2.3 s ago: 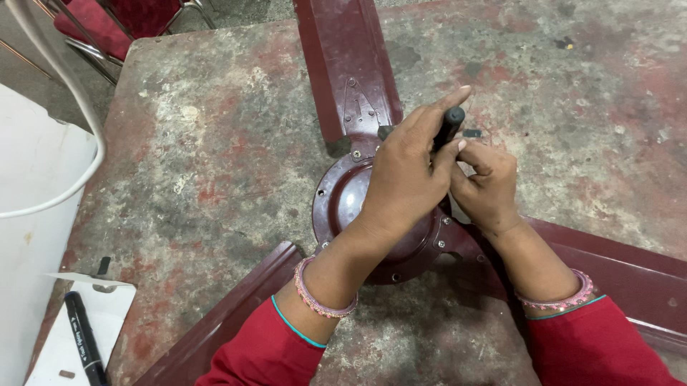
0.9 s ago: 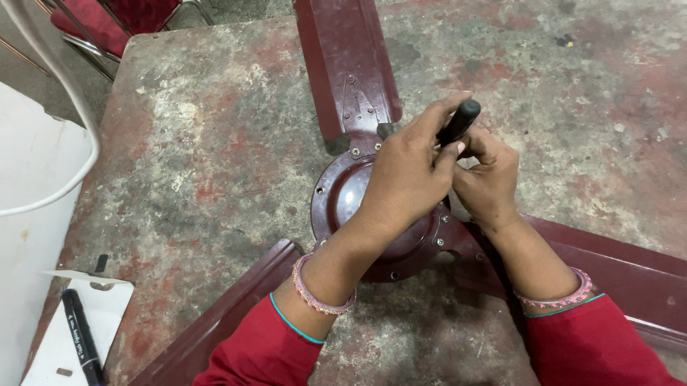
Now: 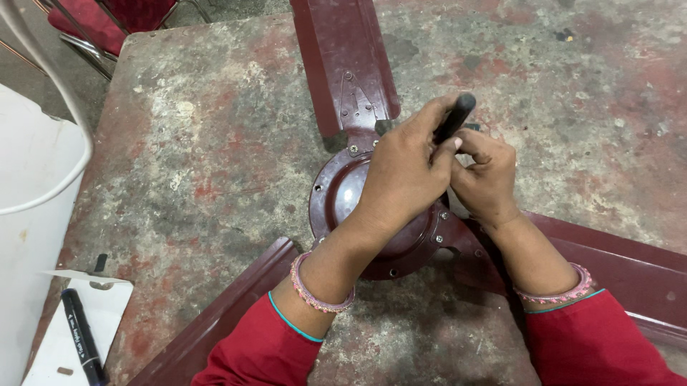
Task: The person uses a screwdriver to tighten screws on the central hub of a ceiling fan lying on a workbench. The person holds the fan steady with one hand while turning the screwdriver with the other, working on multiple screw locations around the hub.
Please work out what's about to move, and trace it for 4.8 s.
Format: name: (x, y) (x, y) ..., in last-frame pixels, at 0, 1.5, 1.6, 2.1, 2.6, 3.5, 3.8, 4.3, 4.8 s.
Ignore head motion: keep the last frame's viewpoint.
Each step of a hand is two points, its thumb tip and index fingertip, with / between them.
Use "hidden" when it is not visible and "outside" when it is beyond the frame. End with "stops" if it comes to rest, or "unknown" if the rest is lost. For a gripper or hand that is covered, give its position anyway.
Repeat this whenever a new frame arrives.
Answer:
left hand: (458, 138)/(459, 95) (450, 142)/(451, 100) (452, 147)/(453, 109) (452, 143)/(454, 104) (451, 143)/(452, 102) (451, 144)/(452, 105) (451, 145)/(451, 112) (449, 141)/(453, 98) (453, 141)/(454, 105)

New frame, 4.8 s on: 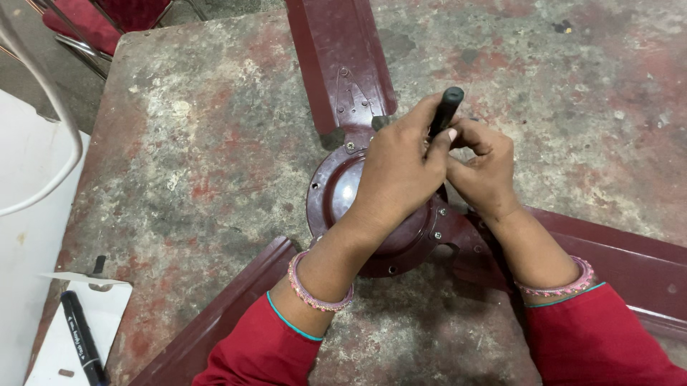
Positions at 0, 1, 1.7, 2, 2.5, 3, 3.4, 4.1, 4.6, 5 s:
left hand: (451, 134)/(451, 97) (454, 134)/(456, 91) (453, 131)/(452, 94) (457, 133)/(458, 95) (456, 134)/(457, 96) (477, 142)/(450, 102) (459, 134)/(450, 107) (443, 131)/(456, 87) (460, 131)/(454, 89) (466, 132)/(448, 84)
right hand: (436, 143)/(436, 125) (433, 142)/(435, 131) (436, 144)/(436, 130) (435, 140)/(437, 131) (436, 140)/(437, 127) (425, 142)/(437, 136) (428, 146)/(433, 131) (430, 140)/(439, 137) (425, 151)/(433, 133) (421, 146)/(439, 149)

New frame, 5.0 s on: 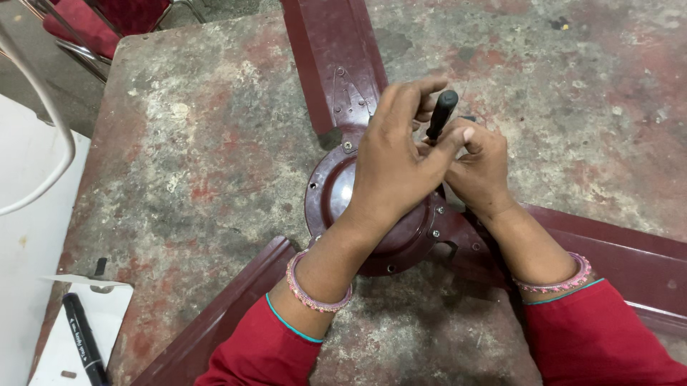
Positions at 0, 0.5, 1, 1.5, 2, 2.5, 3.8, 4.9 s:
left hand: (464, 129)/(445, 82) (464, 125)/(449, 79) (443, 131)/(450, 87) (453, 126)/(440, 86) (450, 126)/(440, 93) (450, 123)/(436, 92) (452, 122)/(446, 60) (462, 126)/(444, 69)
right hand: (419, 144)/(437, 147) (419, 145)/(437, 147) (427, 138)/(439, 142) (419, 145)/(428, 138) (428, 160)/(428, 144) (432, 161)/(430, 149) (428, 156)/(428, 149) (432, 161)/(432, 156)

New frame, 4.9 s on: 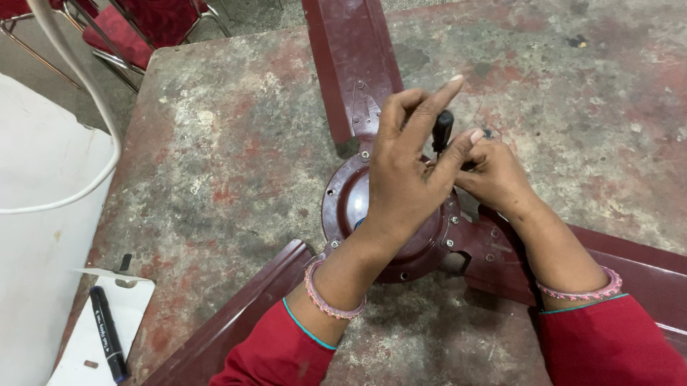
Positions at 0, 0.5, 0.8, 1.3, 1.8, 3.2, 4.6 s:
left hand: (472, 141)/(456, 87) (459, 132)/(451, 73) (464, 130)/(419, 86) (455, 128)/(462, 93) (457, 131)/(460, 84) (464, 134)/(480, 103) (455, 139)/(462, 90)
right hand: (443, 173)/(443, 168) (443, 172)/(440, 161) (440, 174)/(440, 164) (439, 172)/(436, 159) (440, 170)/(439, 161) (438, 164)/(444, 156) (442, 167)/(444, 153)

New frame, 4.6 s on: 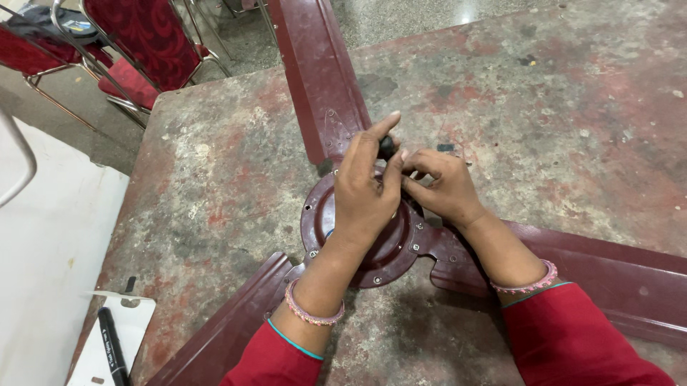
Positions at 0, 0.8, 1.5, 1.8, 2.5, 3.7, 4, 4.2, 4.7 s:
black-handled screwdriver: (385, 150) (397, 151) (400, 145) (416, 141) (400, 159) (421, 162) (432, 172) (446, 180) (484, 204)
left hand: (400, 152)/(395, 111) (411, 163)/(385, 124) (420, 201)/(415, 185) (436, 257)/(437, 218) (448, 271)/(446, 236) (459, 280)/(457, 244) (461, 280)/(460, 248) (463, 281)/(461, 251) (409, 299)/(402, 293)
right hand: (401, 177)/(402, 165) (401, 167)/(407, 158) (399, 165)/(409, 147) (408, 151)/(446, 102) (402, 145)/(423, 127) (416, 134)/(439, 151) (426, 152)/(448, 151) (448, 163)/(467, 158) (517, 182)/(527, 180)

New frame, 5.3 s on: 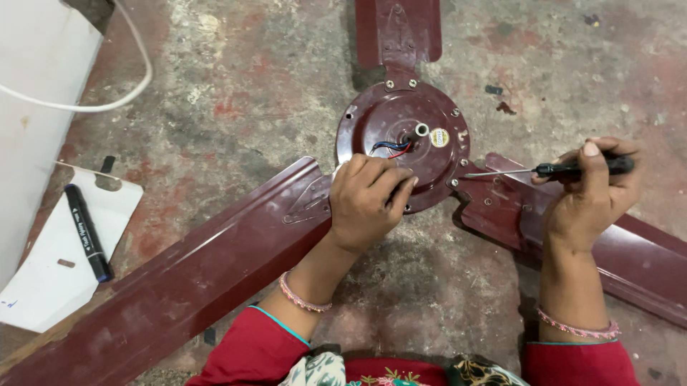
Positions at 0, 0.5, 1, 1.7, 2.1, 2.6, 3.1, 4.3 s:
black-handled screwdriver: (549, 169) (522, 172) (530, 176) (526, 181) (556, 154) (526, 109) (517, 95) (512, 81)
left hand: (414, 181)/(408, 175) (426, 202)/(429, 189) (412, 195)/(427, 191) (426, 220)/(436, 197) (425, 220)/(434, 194) (425, 216)/(432, 191) (429, 217)/(430, 188) (423, 190)/(409, 137)
right hand: (589, 152)/(596, 150) (551, 152)/(561, 148) (564, 156)/(572, 153) (567, 156)/(569, 157) (596, 130)/(616, 120) (540, 83)/(562, 75) (522, 71)/(571, 28) (545, 25)/outside

